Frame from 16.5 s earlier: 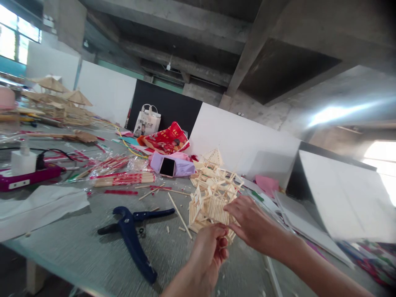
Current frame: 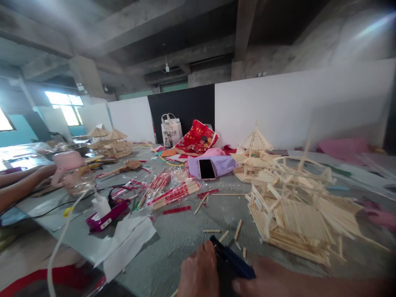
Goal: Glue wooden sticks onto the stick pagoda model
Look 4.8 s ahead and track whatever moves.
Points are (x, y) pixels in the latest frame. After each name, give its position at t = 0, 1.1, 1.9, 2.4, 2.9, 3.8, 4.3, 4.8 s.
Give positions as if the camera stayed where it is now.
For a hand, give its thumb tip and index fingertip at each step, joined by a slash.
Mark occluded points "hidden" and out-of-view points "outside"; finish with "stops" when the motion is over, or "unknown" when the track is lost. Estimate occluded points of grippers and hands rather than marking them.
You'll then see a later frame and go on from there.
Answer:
blue-handled cutter: (231, 258) hidden (219, 266) (210, 250) stops
long wooden stick: (176, 292) (190, 220) stops
left hand: (206, 259)/(213, 256) (249, 242)/(253, 249) unknown

